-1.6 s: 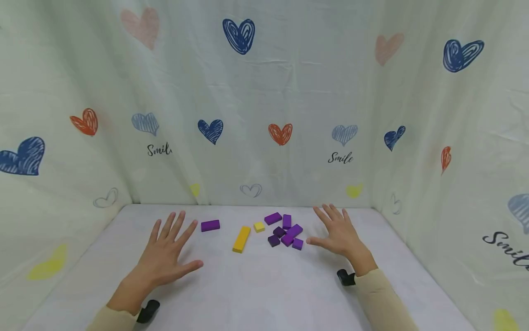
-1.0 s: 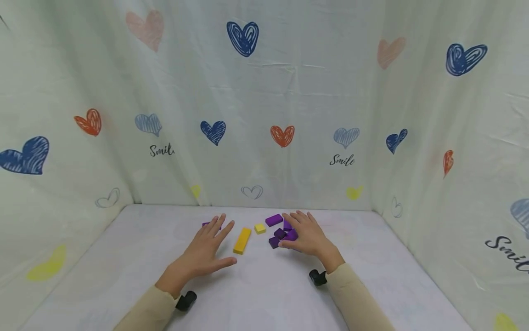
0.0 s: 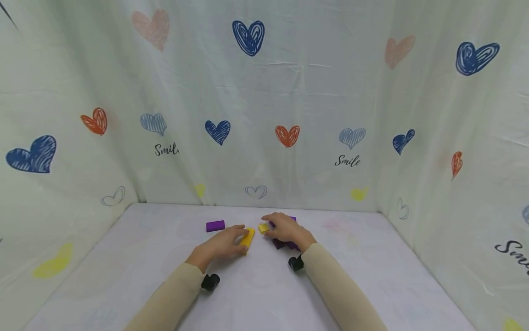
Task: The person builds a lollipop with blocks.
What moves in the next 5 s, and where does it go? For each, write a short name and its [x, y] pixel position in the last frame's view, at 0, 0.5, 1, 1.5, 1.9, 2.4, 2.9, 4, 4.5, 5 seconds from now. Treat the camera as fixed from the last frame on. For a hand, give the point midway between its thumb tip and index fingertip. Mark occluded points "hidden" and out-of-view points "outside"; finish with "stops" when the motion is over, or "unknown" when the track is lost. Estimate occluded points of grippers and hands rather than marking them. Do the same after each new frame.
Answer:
long yellow block: [247, 239] [249, 239] [248, 241] [246, 253] [243, 263] [246, 270] [248, 272] [248, 274] stops
small yellow block: [264, 228] [263, 228] [263, 229] [254, 231] [249, 236] [247, 245] [248, 249] [247, 252] stops
left hand: [245, 244] [246, 247] [246, 251] [243, 263] [240, 272] [244, 281] stops
right hand: [261, 229] [260, 230] [259, 230] [251, 232] [247, 237] [245, 246] [245, 252] [245, 255] stops

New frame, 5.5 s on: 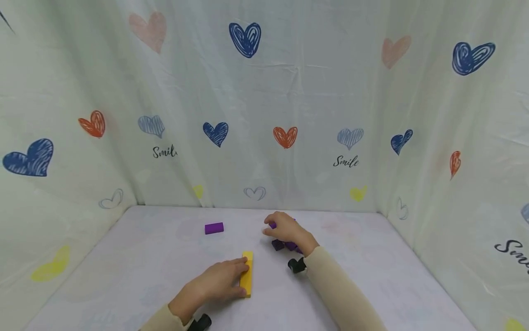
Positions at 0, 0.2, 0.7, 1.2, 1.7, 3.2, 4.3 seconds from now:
purple rectangular block: [274, 223] [274, 223] [276, 221] [270, 223] [256, 233] [246, 248] [247, 251]
right hand: [261, 230] [269, 223] [273, 223] [269, 224] [254, 234] [244, 250] [245, 255]

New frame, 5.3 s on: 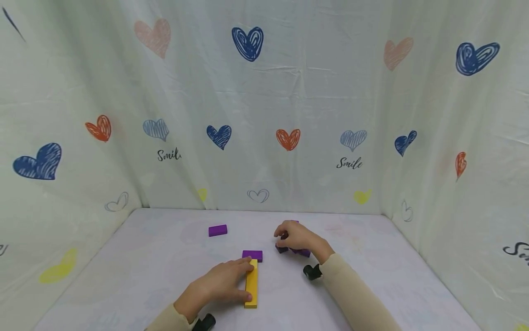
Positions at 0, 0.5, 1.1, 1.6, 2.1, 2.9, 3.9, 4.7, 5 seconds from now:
small dark purple block: [281, 248] [279, 246] [258, 243] [249, 245] stops
small dark purple block: [287, 236] [287, 236] [287, 236] [287, 236] [287, 236] [285, 236] [263, 242] [258, 245] [258, 244]
right hand: [273, 243] [275, 249] [253, 245] [244, 248] [243, 249] [281, 237] [259, 244] [254, 247] [254, 247]

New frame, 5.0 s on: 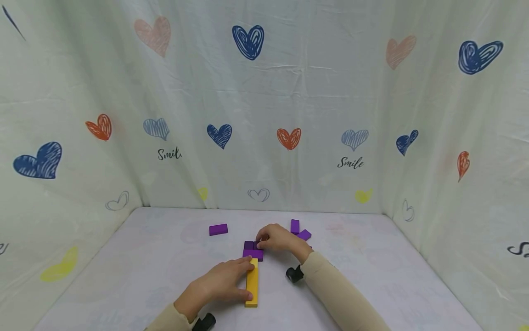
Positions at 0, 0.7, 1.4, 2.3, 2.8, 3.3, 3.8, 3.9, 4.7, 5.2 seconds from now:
purple rectangular block: [304, 235] [304, 235] [302, 237] [289, 236] [276, 240] [271, 241] [268, 243] stops
right hand: [253, 247] [262, 240] [300, 235] [287, 236] [273, 239] [267, 243] stops

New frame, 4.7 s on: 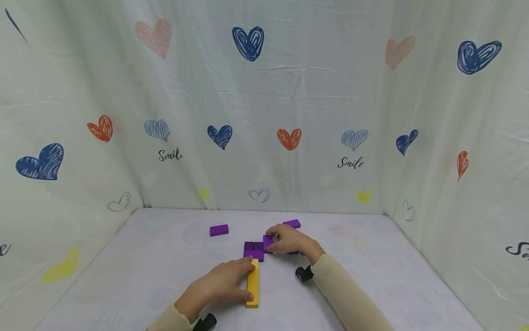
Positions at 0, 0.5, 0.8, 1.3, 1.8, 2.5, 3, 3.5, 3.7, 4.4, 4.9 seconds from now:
purple rectangular block: [219, 230] [219, 230] [219, 230] [219, 230] [219, 230] [219, 230] [219, 230] [221, 230] [223, 232] [228, 238] [231, 240]
left hand: [252, 287] [252, 285] [253, 285] [252, 284] [250, 282] [225, 242] [220, 234] [217, 235] [219, 237] [227, 243] [229, 243]

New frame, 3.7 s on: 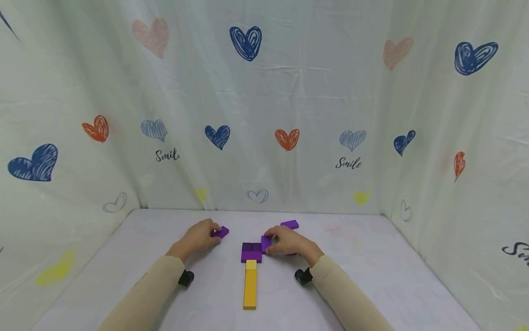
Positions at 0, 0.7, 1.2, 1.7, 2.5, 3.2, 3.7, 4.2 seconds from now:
purple rectangular block: [221, 233] [226, 240] [229, 242] [236, 243] stops
left hand: [216, 239] [224, 244] [227, 244] [235, 247] stops

